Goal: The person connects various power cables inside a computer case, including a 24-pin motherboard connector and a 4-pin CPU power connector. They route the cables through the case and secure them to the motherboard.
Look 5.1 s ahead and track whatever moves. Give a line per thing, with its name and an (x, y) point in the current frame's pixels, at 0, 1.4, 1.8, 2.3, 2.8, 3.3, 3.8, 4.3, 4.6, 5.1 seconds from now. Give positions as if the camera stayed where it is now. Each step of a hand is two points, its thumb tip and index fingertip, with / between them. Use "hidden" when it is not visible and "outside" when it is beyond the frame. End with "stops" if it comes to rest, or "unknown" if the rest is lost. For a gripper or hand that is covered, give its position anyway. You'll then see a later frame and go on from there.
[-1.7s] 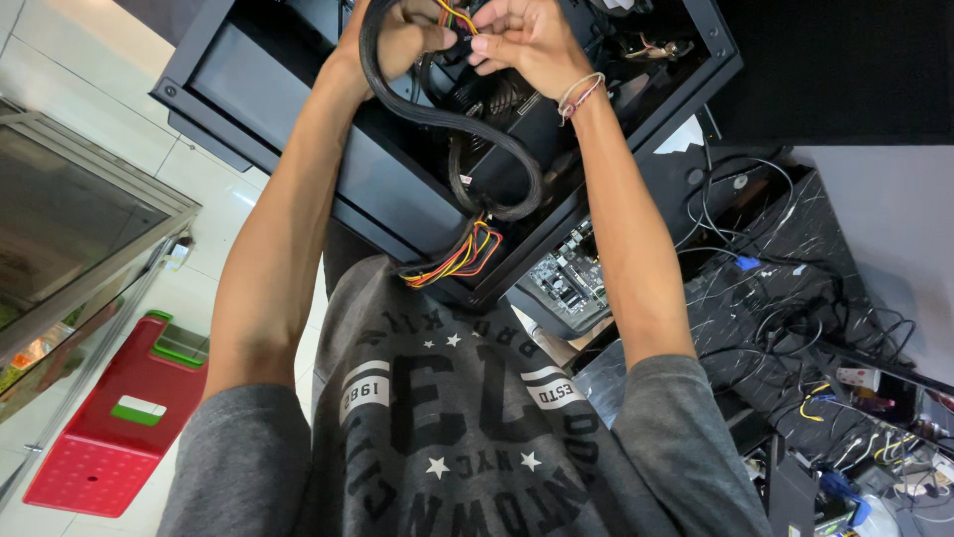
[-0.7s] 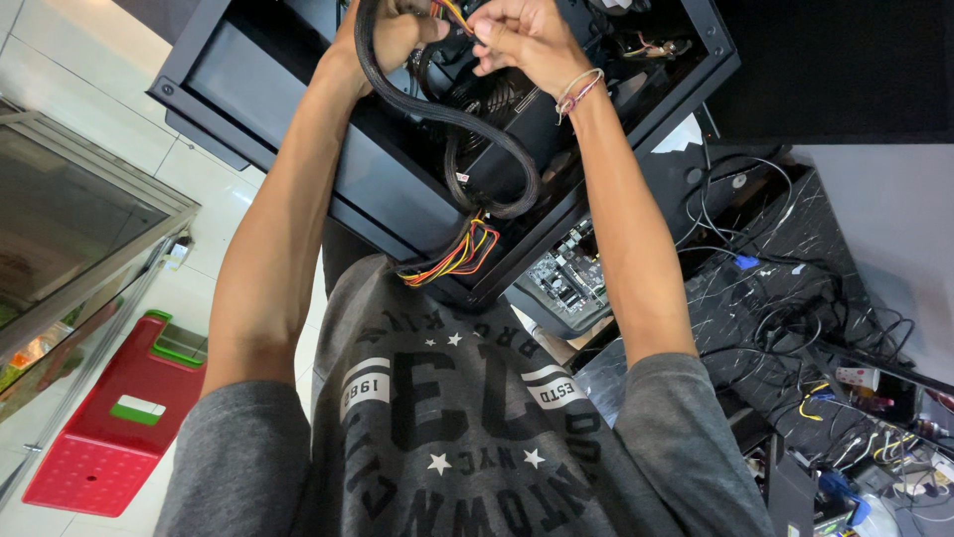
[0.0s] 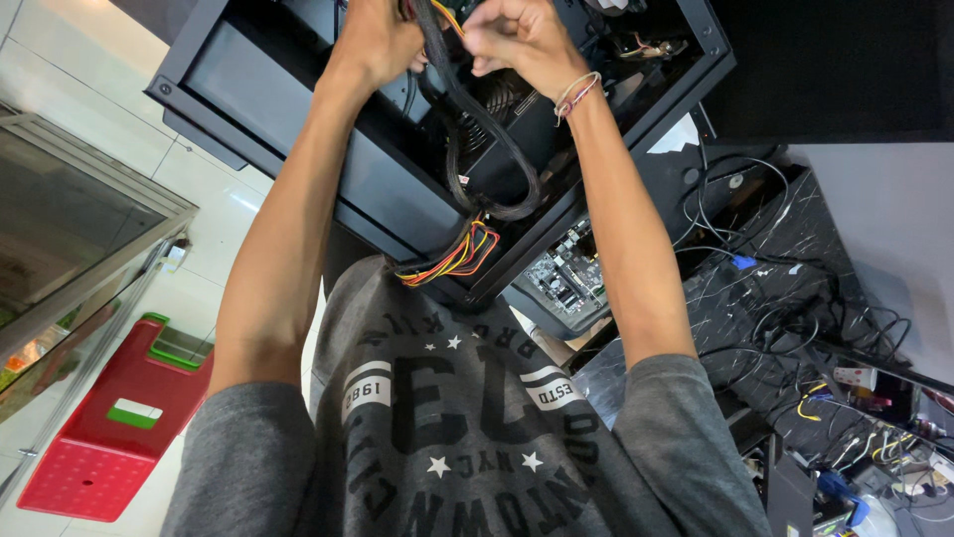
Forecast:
black sleeved power cable bundle with colored wires: (471, 109) (535, 100) (535, 103) (552, 96) (564, 89) (526, 73) (506, 58) (513, 61) (500, 69) (511, 71)
left hand: (422, 27)/(430, 28) (458, 72)/(438, 41) (476, 55)/(447, 37) (486, 30)/(461, 30) (487, 30)/(458, 3) (483, 31)/outside outside (482, 57)/(444, 80) (484, 55)/(439, 83) (435, 47)/(418, 48)
right hand: (467, 43)/(466, 30) (477, 58)/(469, 49) (472, 66)/(469, 55) (484, 40)/(483, 35) (482, 42)/(505, 36) (477, 50)/(495, 40) (471, 36)/(502, 26) outside (469, 27)/outside (464, 8)/(462, 16)

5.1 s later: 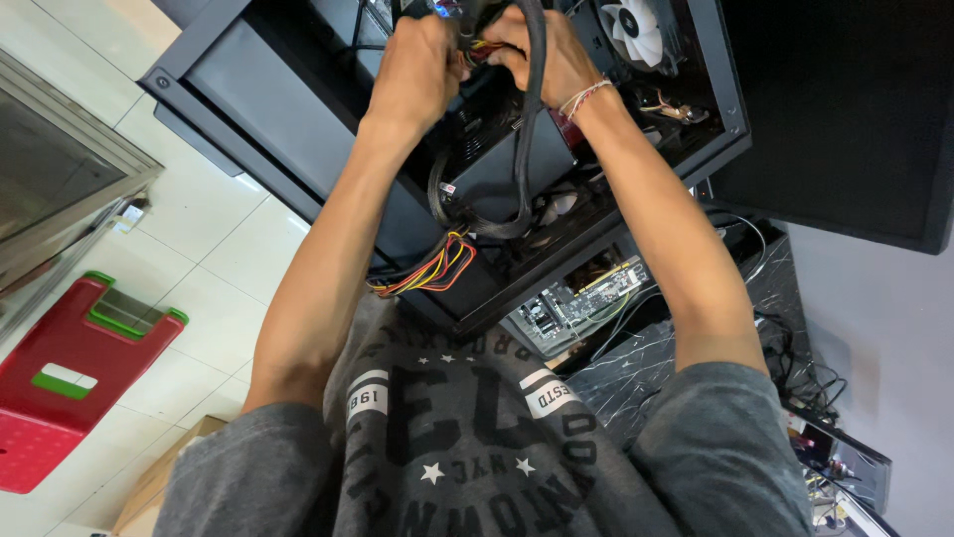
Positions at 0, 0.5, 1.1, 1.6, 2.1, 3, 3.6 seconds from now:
black sleeved power cable bundle with colored wires: (529, 110) (543, 112) (515, 120) (588, 84) (603, 81) stops
left hand: (454, 71)/(437, 70) (449, 114)/(466, 97) (486, 105)/(438, 72) (575, 136)/(564, 73) (580, 133)/(582, 85) (578, 135)/(573, 86) (575, 133)/(570, 86)
right hand: (492, 41)/(488, 47) (514, 50)/(498, 48) (509, 50)/(492, 49) (490, 52)/(474, 49) (566, 58)/(543, 29) (548, 47)/(541, 33) (526, 43)/(539, 34)

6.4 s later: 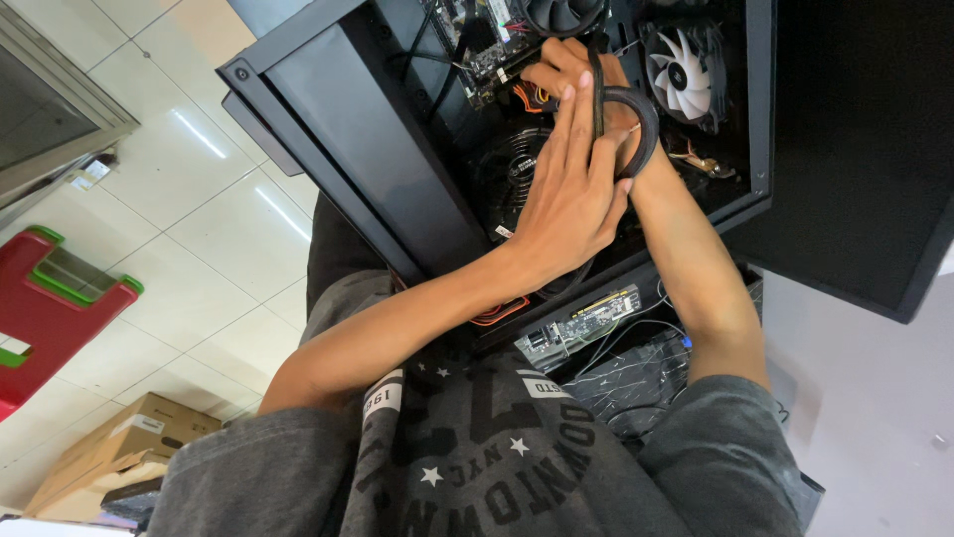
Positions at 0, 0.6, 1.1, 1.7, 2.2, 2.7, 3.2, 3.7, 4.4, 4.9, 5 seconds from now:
black sleeved power cable bundle with colored wires: (648, 128) (618, 137) (587, 132) (571, 126) (561, 130) (561, 128) (552, 128) (554, 130) (564, 128) stops
left hand: (623, 175)/(616, 152) (501, 125)/(500, 90) (508, 71)/(516, 74) (502, 75)/(507, 73) (501, 85)/(500, 82) (530, 92)/(537, 72) (510, 81)/(485, 75) (507, 80)/(486, 70) (503, 67)/(502, 78) (498, 85)/(492, 61) (497, 86)/(492, 67)
right hand: (611, 96)/(604, 73) (542, 79)/(538, 78) (554, 70)/(552, 76) (560, 68)/(555, 79) (565, 61)/(564, 72) (548, 68)/(559, 69) (544, 56)/(550, 53) (540, 62)/(549, 67) (536, 65)/(545, 60) (539, 71)/(561, 80) (538, 73)/(567, 87)

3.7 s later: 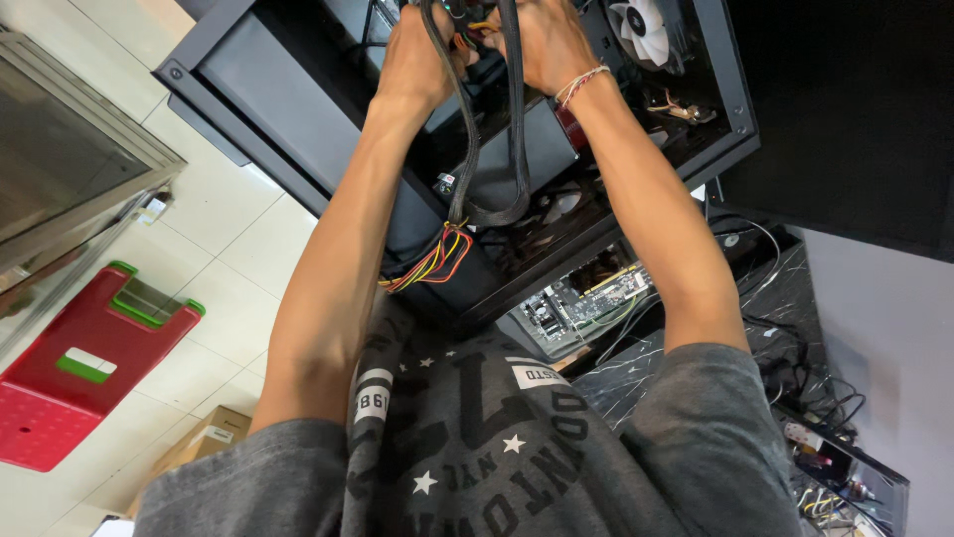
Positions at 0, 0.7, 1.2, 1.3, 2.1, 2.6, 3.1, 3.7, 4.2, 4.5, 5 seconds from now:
black sleeved power cable bundle with colored wires: (516, 98) (526, 96) (528, 95) (529, 95) (538, 95) (547, 94) (561, 94) (557, 100) (541, 91) (543, 93) (524, 96)
left hand: (461, 56)/(432, 47) (453, 43)/(455, 55) (459, 65)/(448, 41) (459, 65)/(448, 46) (458, 58)/(458, 61) (455, 63)/(464, 66) (472, 61)/(476, 64) (474, 65)/(470, 74) (448, 66)/(452, 64) (453, 61)/(458, 60) (458, 52)/(457, 37)
right hand: (490, 31)/(500, 35) (487, 35)/(495, 29) (495, 42)/(519, 49) (495, 45)/(526, 54) (489, 36)/(512, 50) (490, 37)/(506, 44) (513, 35)/(523, 56) (515, 40)/(534, 54) (514, 32)/(538, 39) (512, 32)/(538, 47) (496, 36)/(520, 52)

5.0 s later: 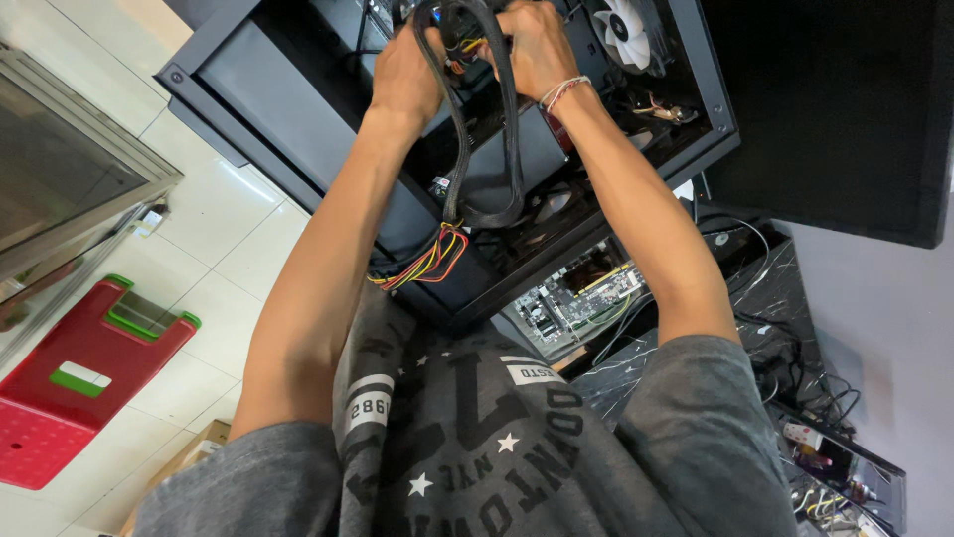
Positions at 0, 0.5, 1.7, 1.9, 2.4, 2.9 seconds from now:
black sleeved power cable bundle with colored wires: (510, 101) (517, 104) (521, 102) (526, 102) stops
left hand: (445, 60)/(444, 46) (438, 60)/(436, 55) (447, 78)/(440, 67) (444, 81)/(446, 69) (456, 69)/(457, 58) (454, 77)/(454, 67)
right hand: (481, 45)/(505, 59) (481, 46)/(499, 60) (489, 47)/(514, 63) (498, 47)/(506, 52) stops

